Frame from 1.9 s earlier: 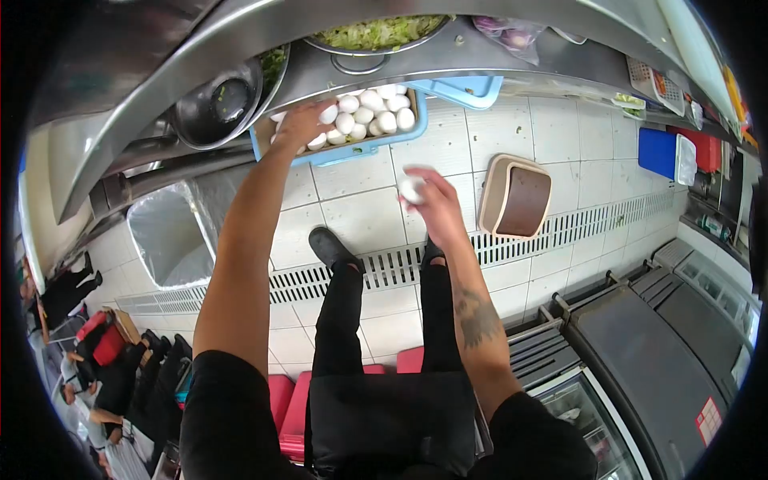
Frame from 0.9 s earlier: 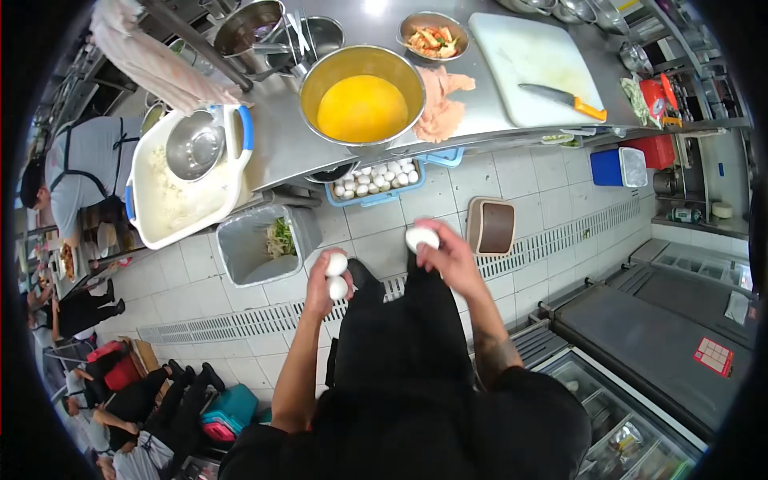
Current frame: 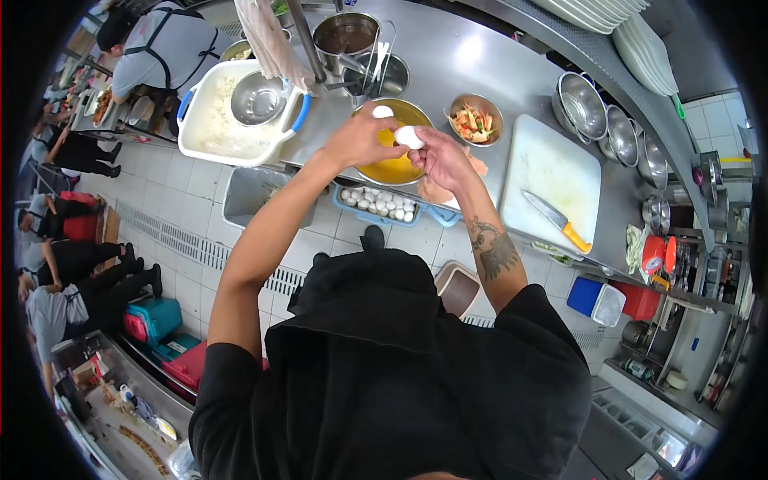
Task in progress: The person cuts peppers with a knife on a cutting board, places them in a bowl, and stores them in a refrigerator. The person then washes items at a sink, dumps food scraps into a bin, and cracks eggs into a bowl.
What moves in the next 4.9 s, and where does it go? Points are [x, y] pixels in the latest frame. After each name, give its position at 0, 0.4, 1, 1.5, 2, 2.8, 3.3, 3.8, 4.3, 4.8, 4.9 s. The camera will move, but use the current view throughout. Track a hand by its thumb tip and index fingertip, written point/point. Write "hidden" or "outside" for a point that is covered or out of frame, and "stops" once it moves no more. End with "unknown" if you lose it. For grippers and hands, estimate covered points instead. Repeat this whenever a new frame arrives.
white egg: [409, 137] [403, 129] [406, 125] [291, 144] hidden hidden hidden hidden hidden hidden hidden
white egg: [383, 113] [383, 106] [384, 101] [215, 157] [252, 200] [401, 146] [388, 136] [398, 138] [287, 146] hidden hidden
white egg: hidden hidden hidden [219, 191] [238, 214] [357, 147] hidden hidden hidden [308, 178] [349, 170]
left hand: [399, 149]/[393, 129] [400, 143]/[394, 121] [390, 138]/[397, 115] [224, 166]/[222, 142] [252, 195]/[259, 193] [371, 155]/[376, 137] [385, 146]/[398, 126] [380, 144]/[399, 129] [251, 125]/[256, 107] [302, 133]/[303, 118] [331, 133]/[328, 119]
right hand: [421, 129]/[409, 133] [412, 120]/[400, 126] [406, 131]/[409, 114] [291, 137]/[286, 126] [257, 217]/[245, 187] [404, 144]/[401, 142] [397, 129]/[390, 137] [395, 146]/[398, 133] [289, 150]/[292, 134] [299, 189]/[303, 163] [337, 184]/[345, 158]

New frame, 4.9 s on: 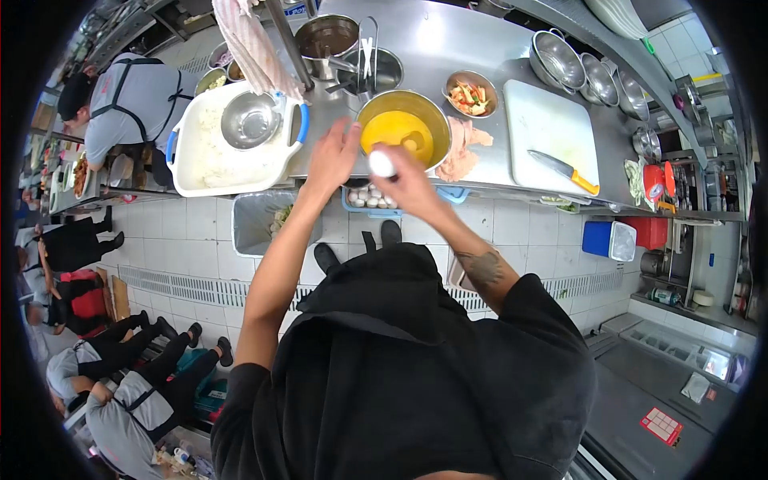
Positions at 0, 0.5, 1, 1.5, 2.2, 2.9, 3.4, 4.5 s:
white egg: [382, 163] [432, 135] [415, 125] [418, 120] [234, 221] hidden hidden hidden
left hand: [354, 131]/[342, 120] [377, 130]/[372, 108] [413, 133]/[421, 112] [402, 131]/[417, 114] [237, 271]/[225, 261] [350, 223]/[349, 212] [378, 200]/[373, 188] [354, 222]/[360, 217]
right hand: [373, 180]/[375, 153] [428, 135]/[427, 130] [421, 111]/[408, 121] [416, 129]/[419, 110] [239, 231]/[240, 207] [402, 209]/[403, 196] [403, 199]/[404, 184] [422, 231]/[411, 224]

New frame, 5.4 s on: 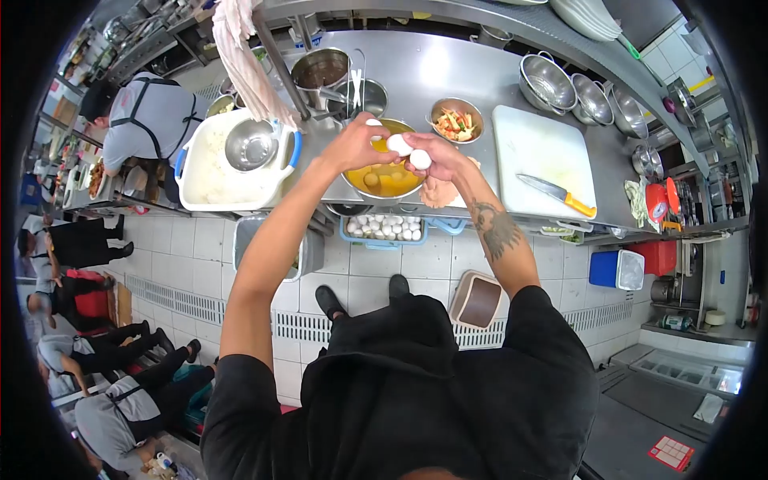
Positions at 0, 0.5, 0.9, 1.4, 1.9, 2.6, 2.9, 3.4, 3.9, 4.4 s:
white egg: [400, 145] [390, 139] [391, 129] [223, 232] hidden hidden hidden hidden hidden hidden
white egg: [420, 158] [407, 158] [402, 155] [409, 160] [417, 165] [401, 140] [388, 136] [387, 141] [383, 118] [226, 226]
white egg: [373, 124] [367, 124] [365, 115] [176, 201] [320, 177] [377, 138] [367, 125] [369, 127] [351, 112] [191, 259]
white egg: hidden hidden hidden hidden [316, 204] hidden hidden hidden hidden [203, 279]
left hand: [393, 158]/[387, 135] [385, 152]/[382, 132] [383, 147]/[381, 121] [183, 200]/[184, 183] [326, 181]/[331, 172] [397, 155]/[391, 136] [391, 150]/[384, 133] [382, 154]/[384, 133] [373, 137]/[370, 110] [197, 257]/[182, 242]
right hand: [407, 135]/[396, 143] [392, 135]/[384, 142] [386, 135]/[385, 120] [229, 226]/[240, 199] [412, 178]/[411, 159] [408, 131]/[399, 136] [395, 130]/[387, 137] [395, 144]/[395, 134] [389, 114]/[387, 109] [231, 228]/[232, 213]

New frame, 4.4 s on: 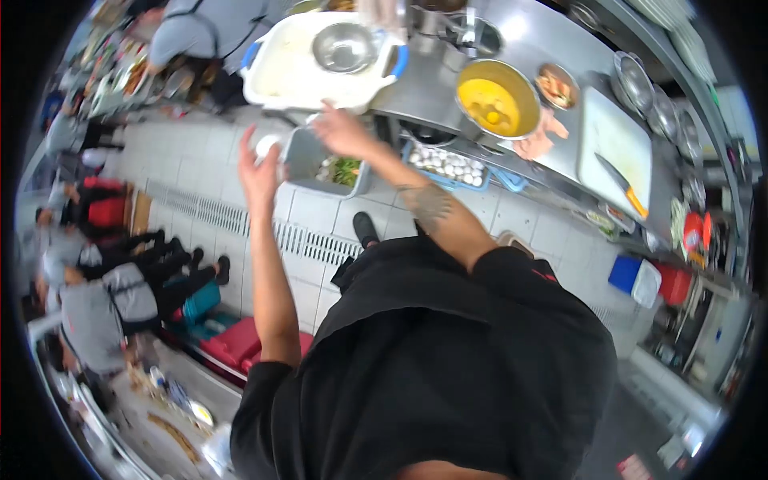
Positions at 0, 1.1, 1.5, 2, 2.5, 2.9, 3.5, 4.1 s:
white egg: [268, 146] [520, 142] [537, 124] [517, 81] [535, 69] [367, 96] hidden hidden
white egg: [277, 172] [495, 157] hidden hidden hidden hidden [538, 107] [524, 90]
left hand: [278, 145]/[260, 126] [520, 136]/[507, 137] [499, 124]/[486, 124] [520, 91]/[528, 72] [523, 84]/[540, 67] [329, 44]/[321, 36] [492, 91]/[482, 85] [525, 97]/[535, 80]
right hand: [321, 122]/[324, 108] [519, 152]/[523, 124] [530, 132]/[536, 112] [519, 78]/[509, 77] [525, 76]/[528, 57] [368, 102]/[374, 75] [526, 121]/[537, 96] [530, 86]/[518, 85]

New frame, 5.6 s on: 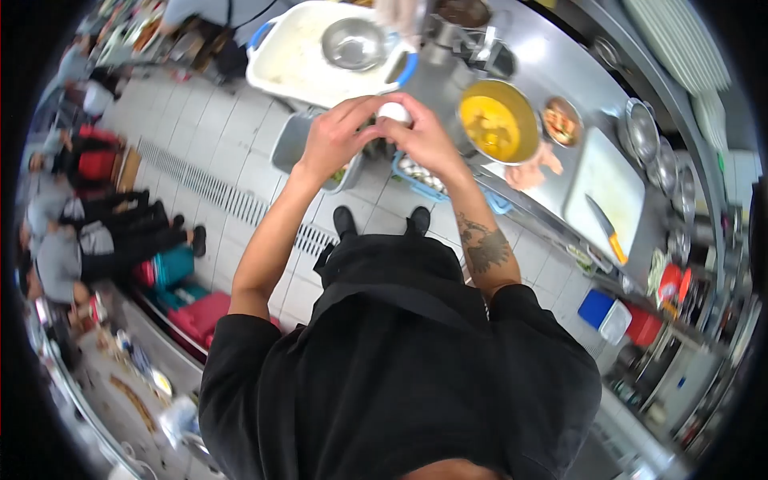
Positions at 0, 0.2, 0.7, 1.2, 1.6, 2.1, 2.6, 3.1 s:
white egg: [394, 114] [296, 128] hidden hidden hidden hidden hidden hidden
white egg: hidden hidden hidden hidden [464, 192] [478, 214] [533, 161] [530, 115]
white egg: hidden hidden hidden hidden hidden [415, 188] [450, 151] [519, 88]
left hand: [377, 128]/[379, 104] [294, 148]/[292, 145] [311, 165]/[309, 158] [440, 176]/[444, 171] [445, 180]/[447, 174] [419, 191]/[421, 186] [455, 173]/[458, 171] [527, 128]/[521, 109]
right hand: [379, 122]/[379, 108] [289, 137]/[298, 125] [424, 202]/[432, 201] [456, 194]/[457, 182] [458, 194]/[464, 187] [477, 218]/[473, 204] [524, 163]/[539, 147] [540, 107]/[527, 110]

